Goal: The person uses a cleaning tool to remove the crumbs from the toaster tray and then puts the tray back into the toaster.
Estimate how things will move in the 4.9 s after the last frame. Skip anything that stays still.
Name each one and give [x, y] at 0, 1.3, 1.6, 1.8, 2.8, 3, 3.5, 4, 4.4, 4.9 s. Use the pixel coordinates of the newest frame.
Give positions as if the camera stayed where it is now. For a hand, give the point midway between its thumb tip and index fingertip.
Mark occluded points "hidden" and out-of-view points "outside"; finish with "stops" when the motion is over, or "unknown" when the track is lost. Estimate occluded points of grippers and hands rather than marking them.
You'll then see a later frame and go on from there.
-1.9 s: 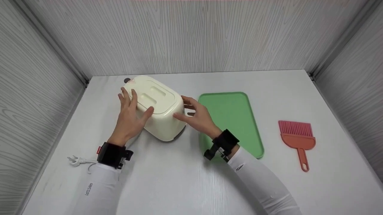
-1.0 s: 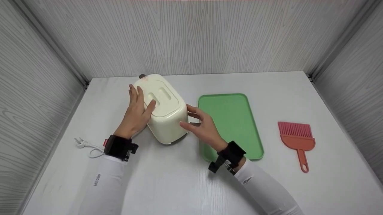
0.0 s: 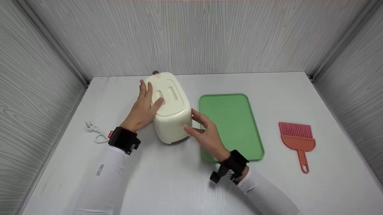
left hand: [154, 87] [166, 108] [169, 113] stops
right hand: [186, 115] [185, 136] [183, 138] [179, 138] [179, 135] [178, 135] [179, 136] stops

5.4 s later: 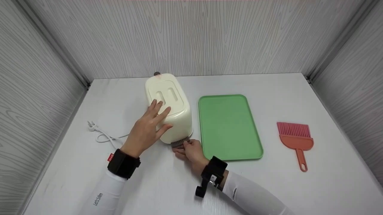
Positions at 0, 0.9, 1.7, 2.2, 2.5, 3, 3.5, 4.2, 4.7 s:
metal crumb tray with gray handle: [180, 143] [180, 145] [181, 147] [182, 148] [182, 149] [183, 151] [184, 152] [185, 155] [187, 156]
right hand: [180, 140] [181, 142] [182, 147] [184, 149] [185, 151] [187, 155] [189, 159] [191, 163] [194, 166]

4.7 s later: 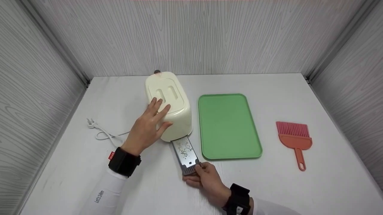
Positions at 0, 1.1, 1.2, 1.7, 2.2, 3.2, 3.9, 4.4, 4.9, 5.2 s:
metal crumb tray with gray handle: [186, 155] [190, 159] [190, 160] [194, 160] [199, 157] [217, 143] [221, 137] [221, 131] [219, 128] [218, 129]
left hand: [168, 111] [168, 112] [168, 112] [168, 112] [168, 112] [168, 111] [188, 131] [201, 134] [207, 136] [211, 137]
right hand: [193, 164] [199, 172] [199, 172] [203, 173] [208, 171] [225, 155] [228, 149] [228, 143] [226, 141] [225, 141]

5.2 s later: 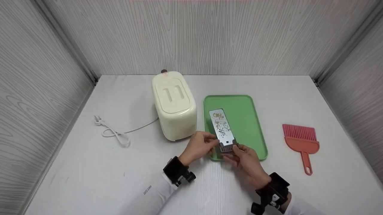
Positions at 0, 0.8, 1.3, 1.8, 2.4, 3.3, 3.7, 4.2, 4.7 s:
right hand: [230, 142] [227, 142] [226, 142] [228, 143] [228, 142] [243, 143] [263, 141] [287, 143] [299, 151]

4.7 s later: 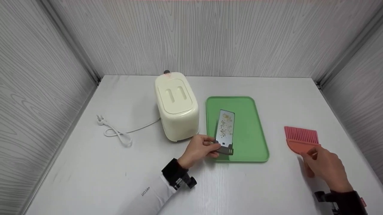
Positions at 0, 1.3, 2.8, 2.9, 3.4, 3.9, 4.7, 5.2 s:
metal crumb tray with gray handle: [225, 131] [225, 131] [224, 132] [223, 131] [222, 131] [221, 133] [219, 143] [219, 145]
orange brush with pink bristles: [303, 145] [304, 140] [273, 111] [271, 111] [261, 106] [256, 111] [239, 123] [236, 125]
right hand: [300, 153] [307, 150] [282, 117] [280, 116] [270, 111] [267, 113] [250, 121] [247, 124]

